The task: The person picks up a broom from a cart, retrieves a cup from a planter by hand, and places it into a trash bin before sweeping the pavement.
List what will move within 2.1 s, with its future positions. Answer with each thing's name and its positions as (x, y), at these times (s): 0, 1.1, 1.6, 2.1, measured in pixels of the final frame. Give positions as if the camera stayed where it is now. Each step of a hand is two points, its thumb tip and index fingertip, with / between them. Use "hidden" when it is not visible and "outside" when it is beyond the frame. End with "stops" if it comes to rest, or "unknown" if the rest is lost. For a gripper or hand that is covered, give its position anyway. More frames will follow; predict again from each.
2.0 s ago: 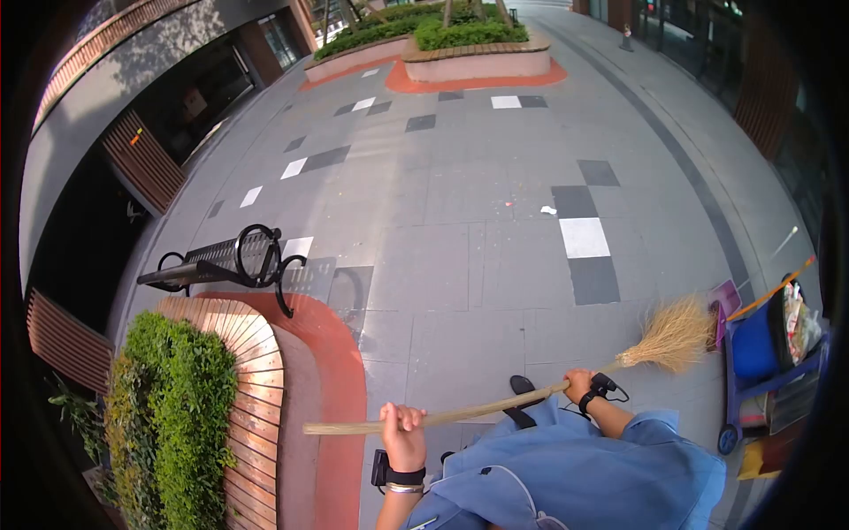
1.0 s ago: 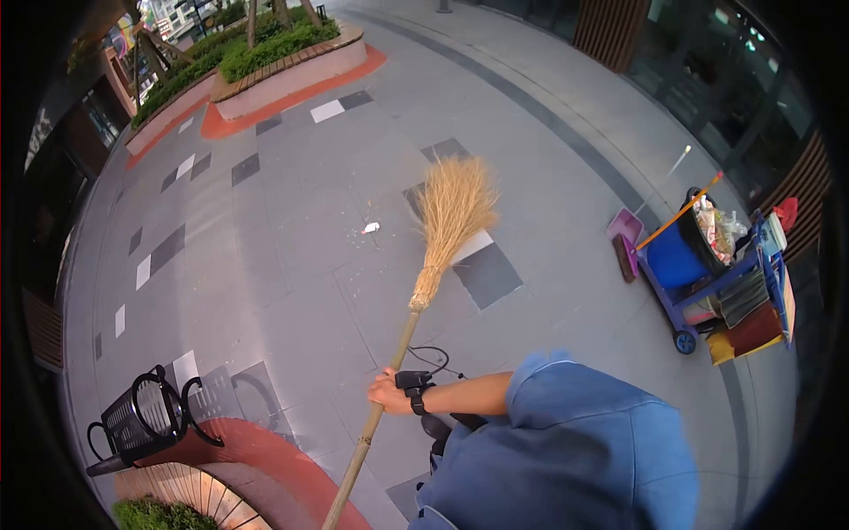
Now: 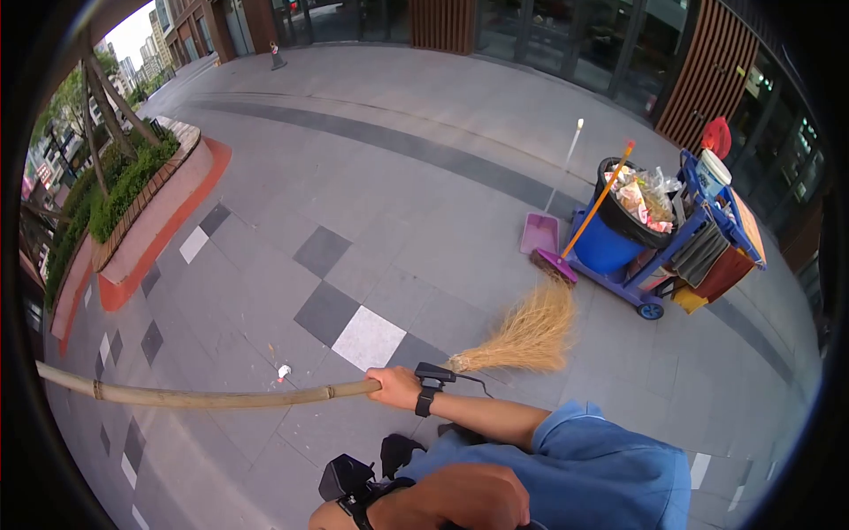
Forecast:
straw broom with bamboo handle: (371, 386) (308, 135) (251, 133) (246, 184)
left hand: outside (248, 68)/(234, 72) (192, 128)/(197, 128) (207, 206)/(216, 200)
right hand: (370, 390)/(370, 383) (305, 138)/(308, 136) (274, 153)/(275, 151) (270, 204)/(270, 207)

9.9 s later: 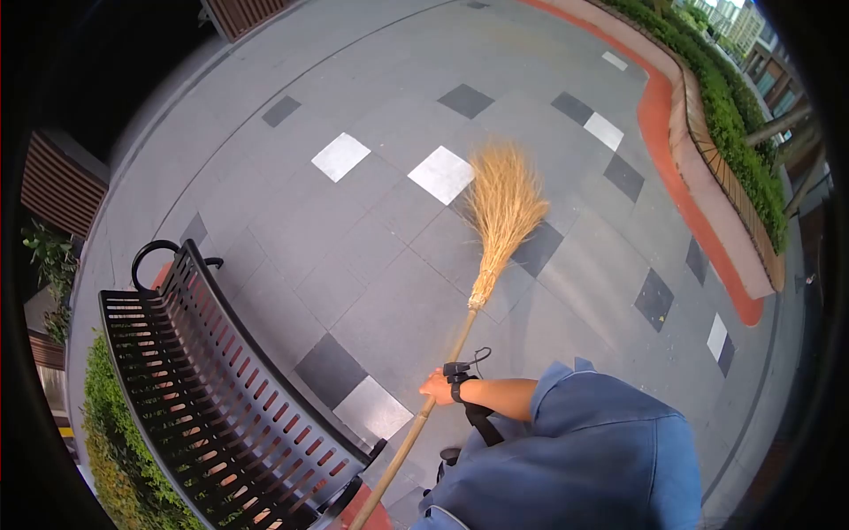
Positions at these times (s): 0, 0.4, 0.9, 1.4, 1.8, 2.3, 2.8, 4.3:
straw broom with bamboo handle: hidden (487, 357) (298, 277) (206, 264) (206, 221) (185, 185) (153, 168) (114, 170)

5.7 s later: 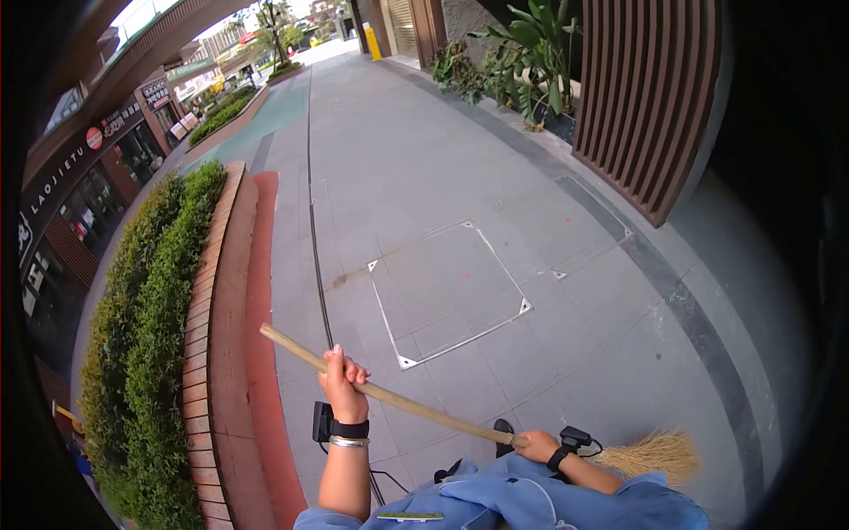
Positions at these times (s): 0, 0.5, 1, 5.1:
straw broom with bamboo handle: (512, 440) (393, 293) (338, 251) outside
left hand: (334, 350)/(338, 365) (200, 325)/(216, 331) (211, 306)/(225, 310) unknown
right hand: (515, 450)/(517, 447) (411, 317)/(407, 315) (369, 275)/(368, 273) outside

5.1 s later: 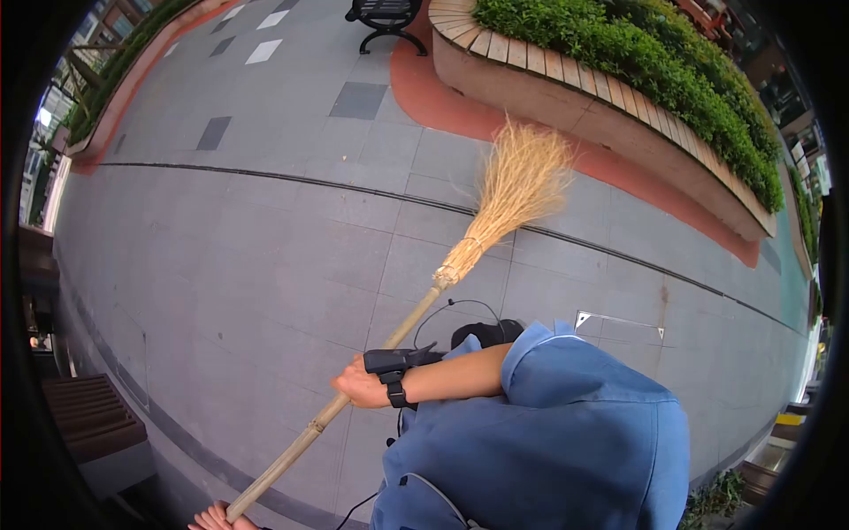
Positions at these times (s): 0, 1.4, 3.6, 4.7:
straw broom with bamboo handle: (402, 331) (135, 197) (158, 96) hidden
left hand: (189, 524)/outside (58, 293)/(63, 297) (86, 181)/(90, 181) unknown
right hand: (353, 389)/(351, 387) (130, 227)/(130, 226) (174, 112)/(174, 111) unknown

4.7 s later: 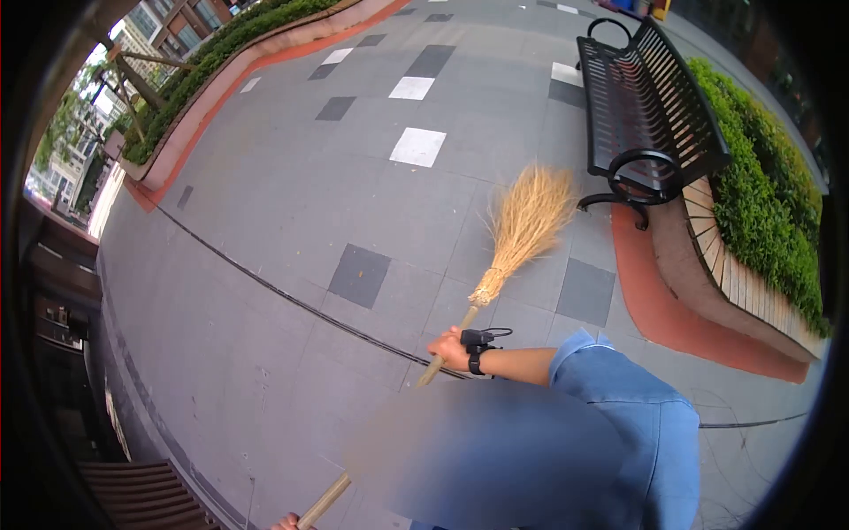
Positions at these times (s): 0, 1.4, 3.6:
straw broom with bamboo handle: hidden (454, 407) (474, 195)

